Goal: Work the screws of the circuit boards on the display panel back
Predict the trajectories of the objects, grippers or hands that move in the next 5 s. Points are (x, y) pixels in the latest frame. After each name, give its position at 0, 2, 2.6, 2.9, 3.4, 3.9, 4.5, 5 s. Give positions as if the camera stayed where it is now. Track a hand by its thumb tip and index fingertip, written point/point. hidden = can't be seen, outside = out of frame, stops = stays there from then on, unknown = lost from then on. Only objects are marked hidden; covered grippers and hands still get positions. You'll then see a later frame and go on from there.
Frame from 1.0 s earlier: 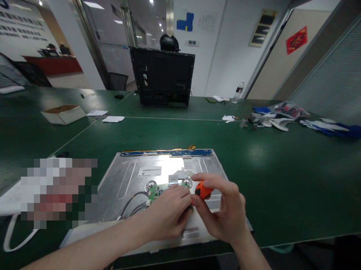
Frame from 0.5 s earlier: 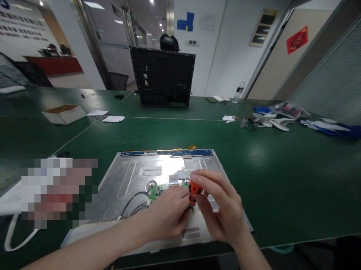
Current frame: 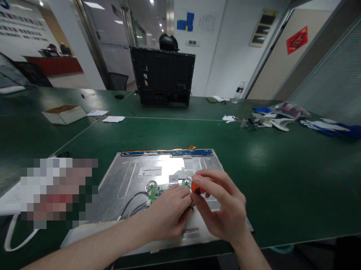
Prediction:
orange and black screwdriver: (197, 188) (201, 191) (203, 193) (203, 192) (200, 191) (201, 191) (203, 195) (197, 192)
right hand: (198, 195)/(193, 181) (199, 194)/(193, 182) (197, 201)/(202, 185) (201, 197)/(199, 181) (202, 196)/(194, 181) (196, 196)/(195, 188) (193, 202)/(198, 190) (200, 199)/(193, 184)

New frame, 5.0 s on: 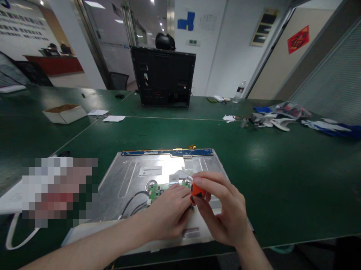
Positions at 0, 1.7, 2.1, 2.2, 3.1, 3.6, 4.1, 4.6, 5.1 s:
orange and black screwdriver: (197, 191) (204, 190) (200, 191) (200, 191) (204, 190) (205, 193) (204, 192) (200, 190) (204, 193)
left hand: (190, 212)/(200, 207) (188, 213)/(194, 211) (190, 213)/(197, 209) (189, 213)/(196, 210) (189, 214)/(195, 211) (188, 214)/(194, 210) (189, 214)/(194, 211) (190, 212)/(197, 208) (190, 213)/(193, 213)
right hand: (201, 199)/(194, 184) (198, 197)/(201, 181) (201, 198)/(196, 180) (199, 197)/(196, 180) (198, 198)/(201, 180) (194, 201)/(202, 186) (200, 198)/(201, 183) (203, 196)/(198, 182) (201, 201)/(203, 183)

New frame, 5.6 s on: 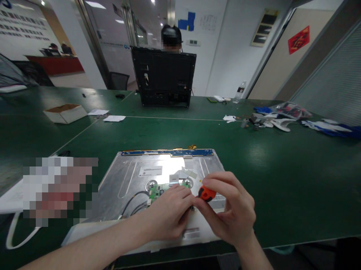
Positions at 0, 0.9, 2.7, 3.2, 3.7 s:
orange and black screwdriver: (206, 194) (204, 191) (204, 189) (203, 187) (201, 188)
left hand: (188, 214)/(196, 209) (190, 213)/(198, 208) (193, 206)/(195, 208) (192, 210)/(196, 209) (192, 210)/(198, 209)
right hand: (199, 198)/(202, 184) (201, 195)/(197, 184) (202, 196)/(199, 175) (204, 195)/(201, 175) (203, 194)/(198, 178)

